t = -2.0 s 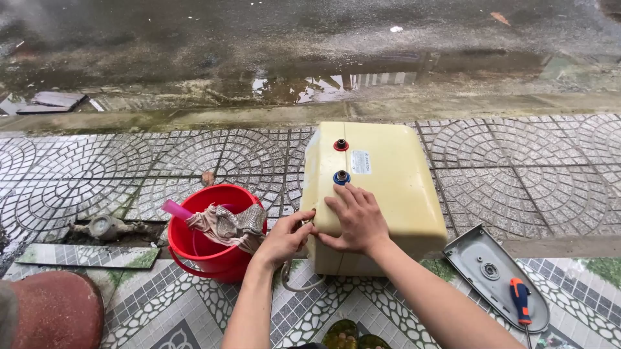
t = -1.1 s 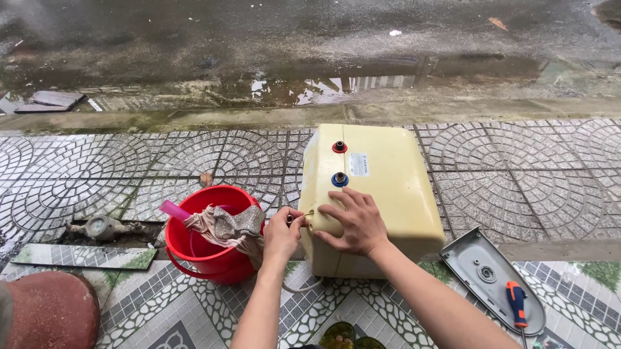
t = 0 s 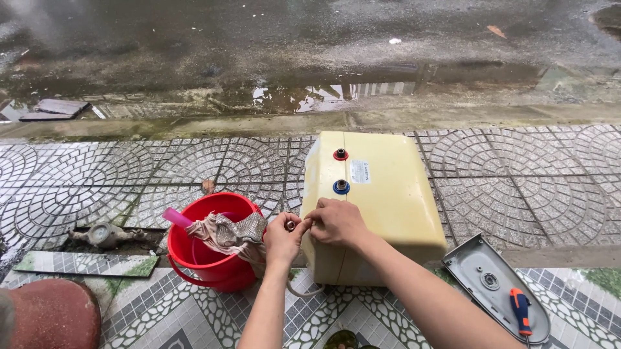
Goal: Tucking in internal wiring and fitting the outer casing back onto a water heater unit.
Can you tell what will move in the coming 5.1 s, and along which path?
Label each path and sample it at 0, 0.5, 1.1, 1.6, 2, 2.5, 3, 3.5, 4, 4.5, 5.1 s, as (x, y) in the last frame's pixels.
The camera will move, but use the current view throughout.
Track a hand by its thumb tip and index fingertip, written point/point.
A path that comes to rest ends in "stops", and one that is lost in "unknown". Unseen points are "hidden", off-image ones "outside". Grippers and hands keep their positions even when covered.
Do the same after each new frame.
left hand: (311, 223)/(300, 222) (301, 228)/(304, 224) (304, 229)/(305, 225) (300, 227)/(306, 227) (302, 225)/(303, 232) (306, 227)/(306, 230) (309, 232)/(307, 231) (306, 229)/(302, 226) (304, 229)/(289, 229) (303, 223)/(292, 227) (307, 223)/(307, 223)

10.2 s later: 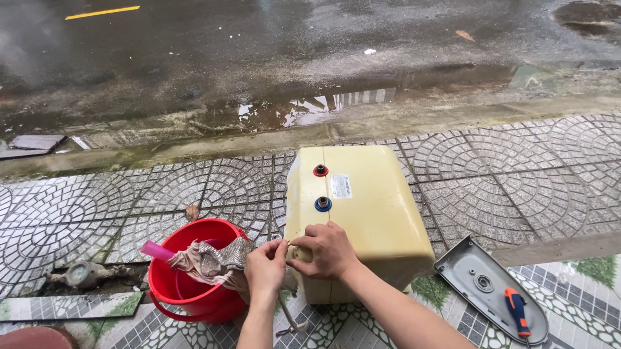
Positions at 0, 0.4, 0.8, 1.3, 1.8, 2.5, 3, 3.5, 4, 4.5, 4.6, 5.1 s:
left hand: (285, 243)/(285, 244) (285, 244)/(286, 246) (286, 250)/(290, 252) (286, 249)/(288, 250) (287, 247)/(288, 247) (288, 242)/(289, 241) (294, 243)/(291, 242) (294, 242)/(293, 248) (295, 243)/(296, 248) (294, 245)/(297, 249) (293, 245)/(296, 253) (294, 245)/(296, 255)

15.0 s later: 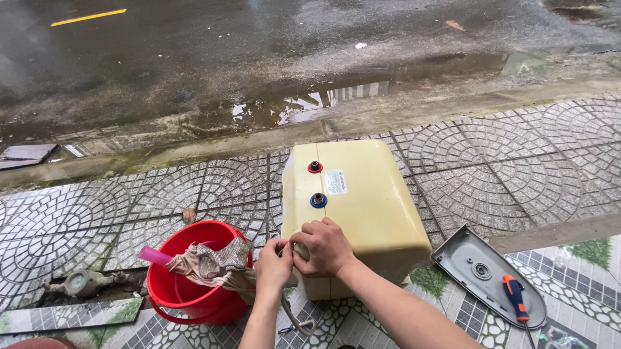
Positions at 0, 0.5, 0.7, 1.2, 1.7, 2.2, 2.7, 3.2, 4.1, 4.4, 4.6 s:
right hand: (295, 252)/(293, 243) (295, 252)/(292, 244) (293, 253)/(296, 244) (294, 254)/(299, 246) (295, 253)/(298, 238) (297, 252)/(304, 240) (298, 252)/(310, 251) stops

